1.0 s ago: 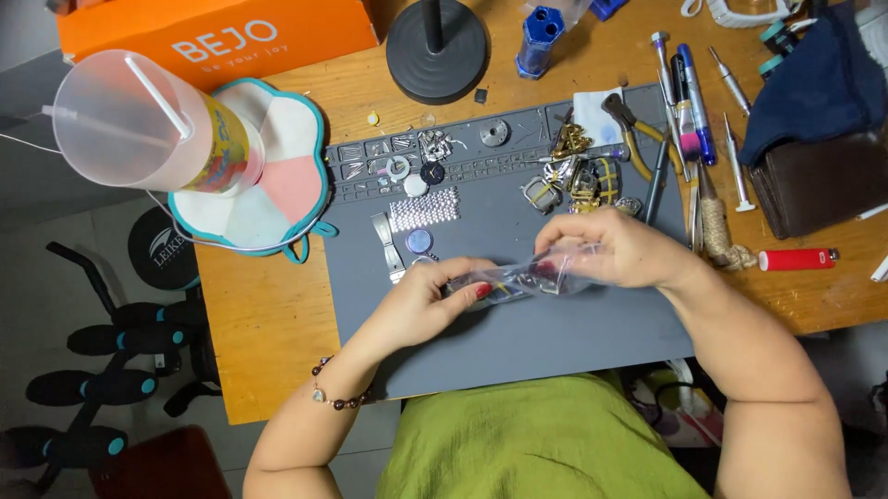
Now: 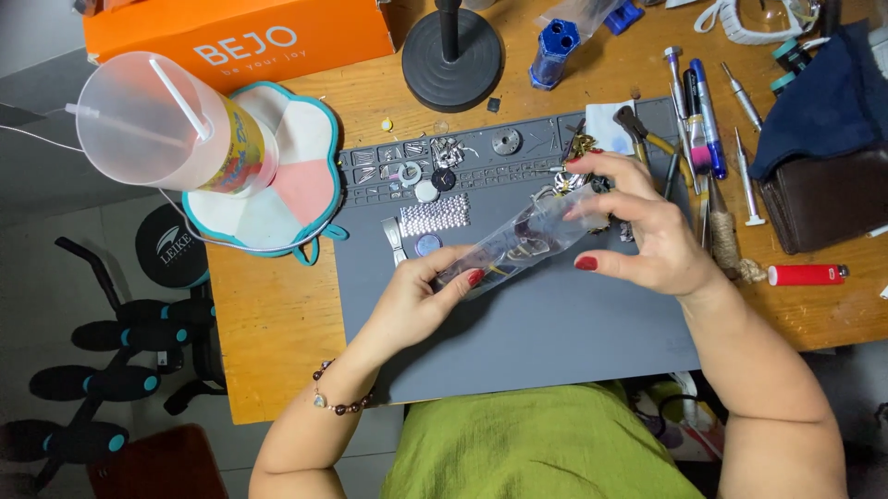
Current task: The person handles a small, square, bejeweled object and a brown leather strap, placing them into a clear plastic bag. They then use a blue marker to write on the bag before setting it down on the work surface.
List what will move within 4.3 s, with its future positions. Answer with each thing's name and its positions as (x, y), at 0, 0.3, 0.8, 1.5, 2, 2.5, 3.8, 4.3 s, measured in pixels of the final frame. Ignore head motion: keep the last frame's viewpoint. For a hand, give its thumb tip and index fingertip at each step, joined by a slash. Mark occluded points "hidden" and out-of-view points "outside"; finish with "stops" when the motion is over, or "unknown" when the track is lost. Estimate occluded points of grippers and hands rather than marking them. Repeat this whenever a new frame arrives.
clear plastic bag with leather straps: (516, 247) (517, 271) (519, 290) (521, 278) (508, 293) (481, 257) outside outside
left hand: (478, 276)/(488, 253) (481, 290)/(494, 269) (489, 309)/(501, 285) (501, 301)/(509, 280) (503, 311)/(514, 301) (485, 291)/(488, 284) (502, 322)/(495, 330) (500, 320)/(492, 327)
right hand: (573, 264)/(563, 220) (545, 304)/(529, 281) (543, 315)/(518, 306) (577, 226)/(578, 192) (575, 238)/(571, 238) (548, 275)/(526, 254) (818, 6)/outside outside

